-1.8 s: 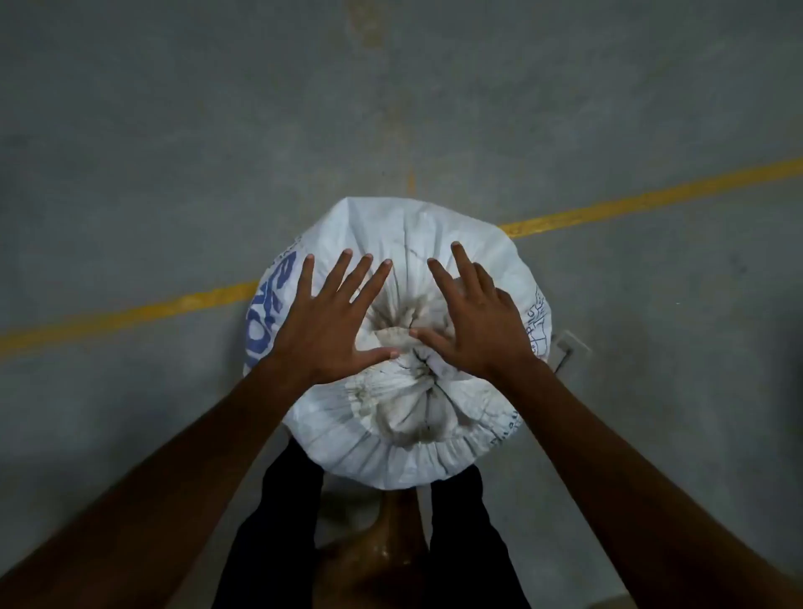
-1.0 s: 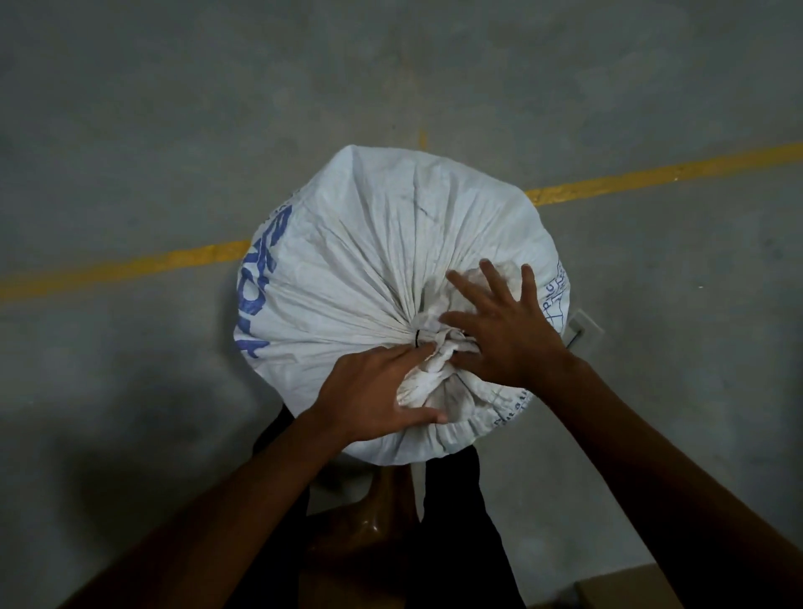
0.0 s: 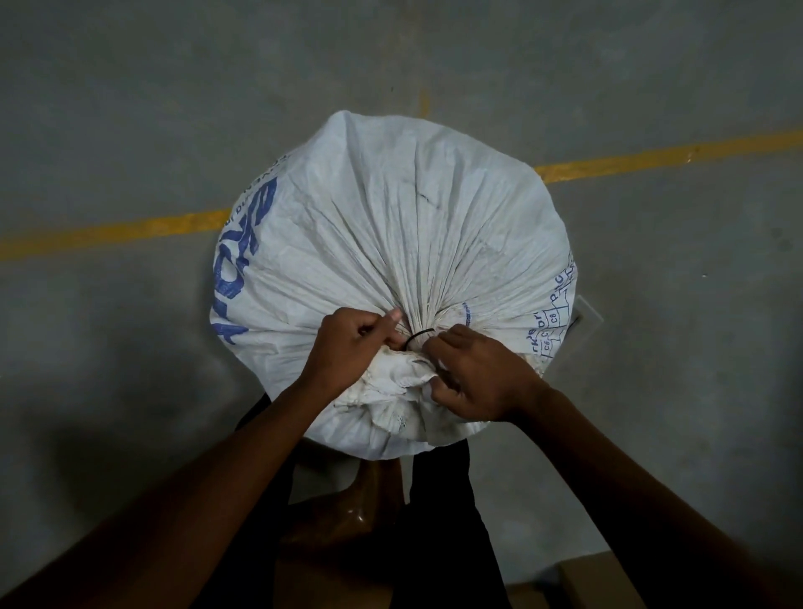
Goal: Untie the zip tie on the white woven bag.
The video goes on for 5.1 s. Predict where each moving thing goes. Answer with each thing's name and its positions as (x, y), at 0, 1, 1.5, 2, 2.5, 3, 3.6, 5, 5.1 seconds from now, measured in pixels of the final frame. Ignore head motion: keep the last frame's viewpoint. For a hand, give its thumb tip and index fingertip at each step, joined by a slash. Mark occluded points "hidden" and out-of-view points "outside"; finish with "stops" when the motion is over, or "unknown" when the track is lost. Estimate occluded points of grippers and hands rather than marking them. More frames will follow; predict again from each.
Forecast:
black zip tie: (420, 333) (424, 335) (415, 342) (424, 330) (447, 321) (476, 323) (400, 327) (675, 372) (664, 376)
left hand: (398, 309)/(402, 336) (406, 359)/(404, 348) (413, 360)/(406, 346) (410, 349)/(408, 342) (411, 343)/(411, 337) (411, 343)/(412, 334) (390, 291)/(388, 278) (655, 330)/(662, 317) (647, 336)/(652, 326)
right hand: (432, 378)/(430, 356) (425, 358)/(442, 371) (431, 337)/(425, 339) (447, 325)/(438, 323) (478, 324)/(474, 321) (490, 327)/(486, 326) (474, 304)/(471, 297) (692, 362)/(694, 355) (677, 365)/(667, 363)

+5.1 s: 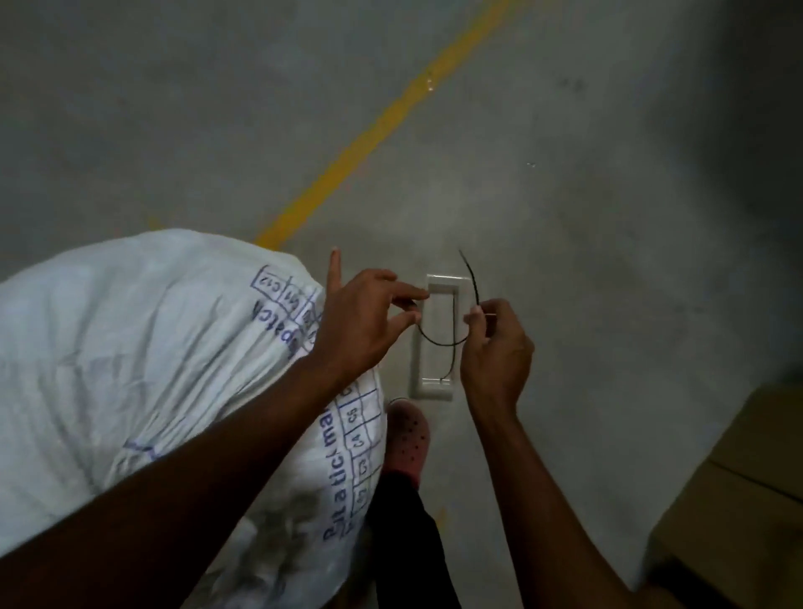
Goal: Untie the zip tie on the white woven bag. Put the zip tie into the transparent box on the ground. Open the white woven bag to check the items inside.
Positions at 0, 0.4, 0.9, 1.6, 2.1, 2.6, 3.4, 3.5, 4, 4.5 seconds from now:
white woven bag: (176, 408) (176, 408) (176, 408) (176, 408) (176, 408) (176, 408) (179, 443) (176, 446) (175, 442) (188, 432)
left hand: (421, 308)/(423, 289) (443, 303)/(445, 299) (433, 319)/(435, 317) (452, 290)/(457, 263) (185, 270)/(171, 173) outside outside outside outside outside
right hand: (484, 307)/(476, 313) (464, 336)/(463, 337) (452, 336)/(454, 339) (477, 313)/(492, 283) (289, 286)/(276, 178) outside (157, 608)/(113, 541) (129, 582)/(97, 533) outside/(55, 442) (62, 440)/(67, 375)

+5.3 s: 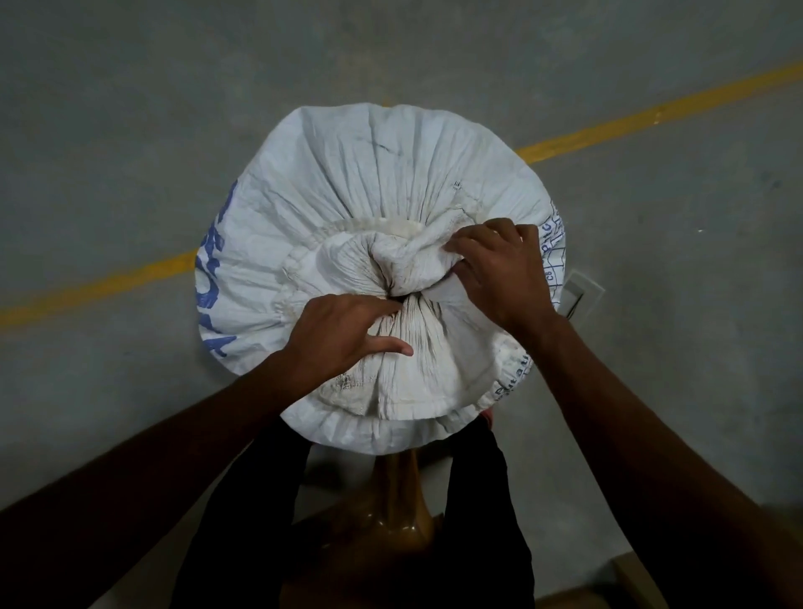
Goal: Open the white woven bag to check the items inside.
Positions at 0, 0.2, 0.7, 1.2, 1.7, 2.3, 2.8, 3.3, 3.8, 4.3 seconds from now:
left hand: (413, 350)/(400, 304) (428, 347)/(394, 311) (418, 334)/(397, 321) (422, 373)/(402, 360) (427, 374)/(406, 364) (430, 382)/(415, 339) (415, 419)/(399, 383) (425, 367)/(407, 283) (403, 330)/(339, 217) (407, 399)/(373, 356)
right hand: (463, 260)/(456, 247) (458, 264)/(456, 251) (440, 288)/(450, 258) (461, 287)/(430, 287) (465, 393)/(430, 327) (468, 382)/(453, 327) (457, 388)/(485, 338) (447, 367)/(452, 297) (455, 337)/(468, 202) (466, 375)/(455, 320)

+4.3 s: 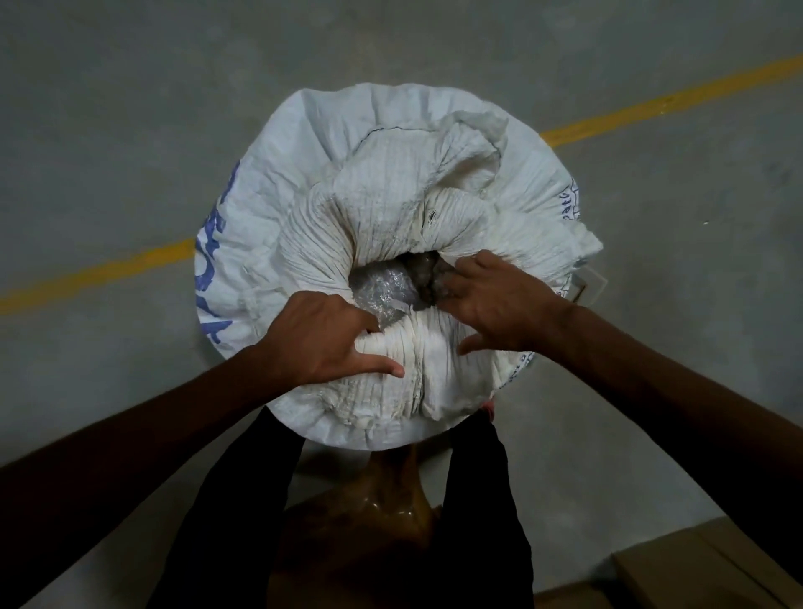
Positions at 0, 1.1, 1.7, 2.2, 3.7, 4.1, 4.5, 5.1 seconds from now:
white woven bag: (390, 266) (405, 268) (403, 265) (403, 262) (391, 234) (383, 238) (377, 243) (375, 246)
left hand: (403, 373)/(369, 333) (400, 395)/(376, 372) (406, 378)/(394, 350) (429, 311)/(431, 280) (362, 224)/(356, 168) (353, 342)/(325, 313) (346, 356)/(315, 345) (352, 370)/(333, 349)
right hand: (464, 354)/(453, 299) (482, 410)/(459, 343) (469, 388)/(472, 356) (442, 326)/(453, 253) (470, 216)/(492, 144) (439, 360)/(424, 311) (459, 401)/(449, 378) (444, 392)/(454, 374)

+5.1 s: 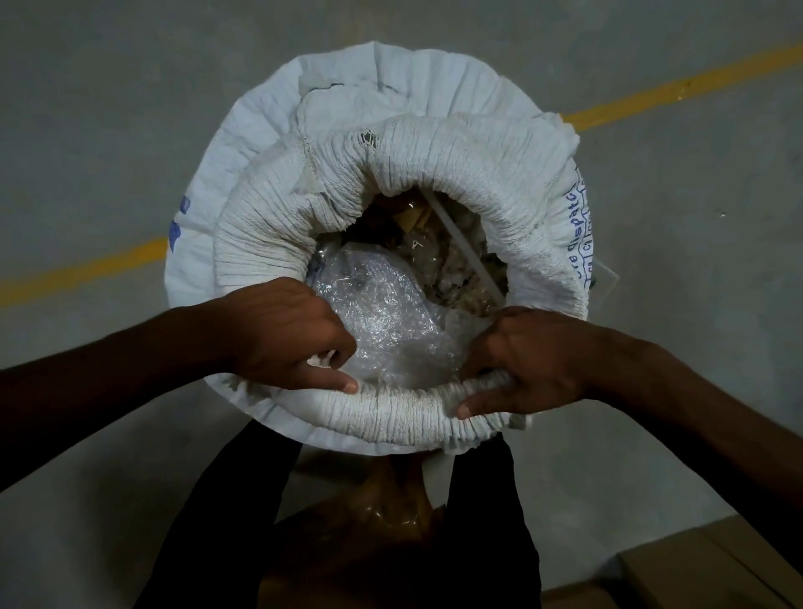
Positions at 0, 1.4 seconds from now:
left hand: (354, 386)/(334, 359) (341, 241)/(326, 133)
right hand: (456, 413)/(465, 386) (453, 246)/(492, 143)

